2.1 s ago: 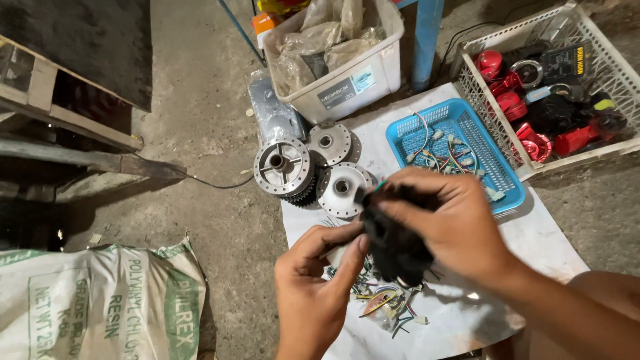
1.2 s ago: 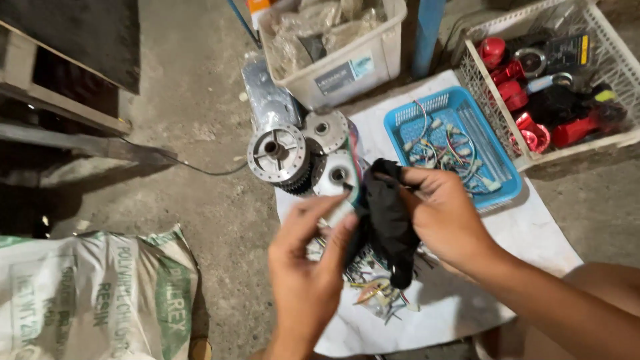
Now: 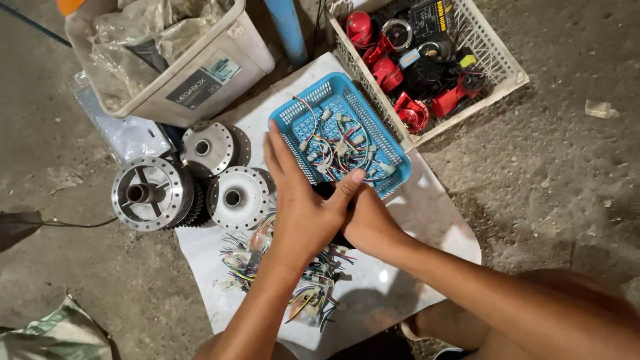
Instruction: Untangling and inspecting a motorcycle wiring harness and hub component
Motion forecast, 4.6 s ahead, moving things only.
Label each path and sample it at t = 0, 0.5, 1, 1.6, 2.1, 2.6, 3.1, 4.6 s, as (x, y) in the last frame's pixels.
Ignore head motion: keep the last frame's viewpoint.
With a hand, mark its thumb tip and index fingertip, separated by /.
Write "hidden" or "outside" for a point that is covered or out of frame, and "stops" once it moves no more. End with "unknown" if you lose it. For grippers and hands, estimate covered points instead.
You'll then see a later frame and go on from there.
black cloth: (332, 205) (283, 232) (244, 264) (277, 223) (279, 229) (286, 226) (288, 215) (283, 281)
wire harness in clear plastic bag: (262, 235) hidden hidden (251, 257) (251, 246) (252, 233) (229, 254) (132, 334)
left hand: (365, 170)/(265, 116) (273, 219)/(258, 199) (199, 244)/(195, 232) (271, 263)/(262, 256) (280, 261)/(272, 253) (273, 248)/(266, 250) (244, 239)/(246, 236) (201, 292)/(203, 292)
right hand: (325, 201)/(323, 206) (265, 208)/(268, 203) (249, 248)/(239, 254) (267, 240)/(273, 244) (272, 238)/(272, 244) (283, 230)/(276, 234) (284, 213)/(276, 214) (263, 264)/(255, 246)

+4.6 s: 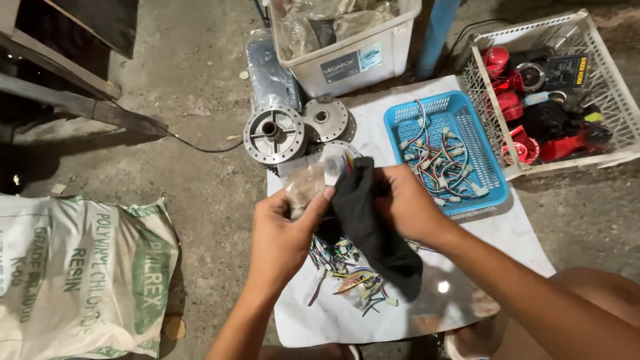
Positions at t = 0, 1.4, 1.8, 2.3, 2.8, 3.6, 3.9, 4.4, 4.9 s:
black cloth: (372, 225) (379, 199) (419, 161) (362, 240) (363, 229) (368, 207) (379, 202) (369, 230) (364, 239)
wire harness in clear plastic bag: (318, 180) (326, 188) (339, 211) (313, 222) (330, 214) (327, 204) (330, 194) (326, 188) (318, 203)
left hand: (334, 192)/(330, 196) (340, 219)/(343, 224) (333, 231)/(329, 219) (303, 209)/(319, 214) (327, 208)/(334, 208) (346, 223)/(338, 203) (346, 214)/(347, 223) (337, 210)/(341, 202) (320, 205)/(319, 186)
right hand: (359, 207)/(361, 189) (378, 179)/(367, 170) (406, 161)/(398, 164) (354, 217)/(345, 205) (361, 211)/(344, 201) (380, 189)/(360, 184) (379, 167)/(366, 175) (360, 203)/(346, 204) (364, 215)/(344, 209)

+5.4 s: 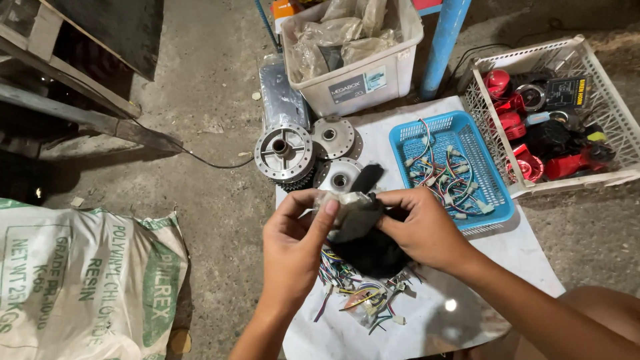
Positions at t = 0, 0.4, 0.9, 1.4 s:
black cloth: (370, 235) (385, 214) (388, 215) (377, 247)
wire harness in clear plastic bag: (340, 212) (329, 209) (329, 207) (352, 199)
left hand: (332, 209)/(331, 196) (303, 202)/(301, 193) (313, 207)/(312, 195) (347, 215)/(347, 208)
right hand: (373, 219)/(354, 212) (380, 210)/(367, 184) (396, 196)/(379, 185) (367, 211)/(370, 226)

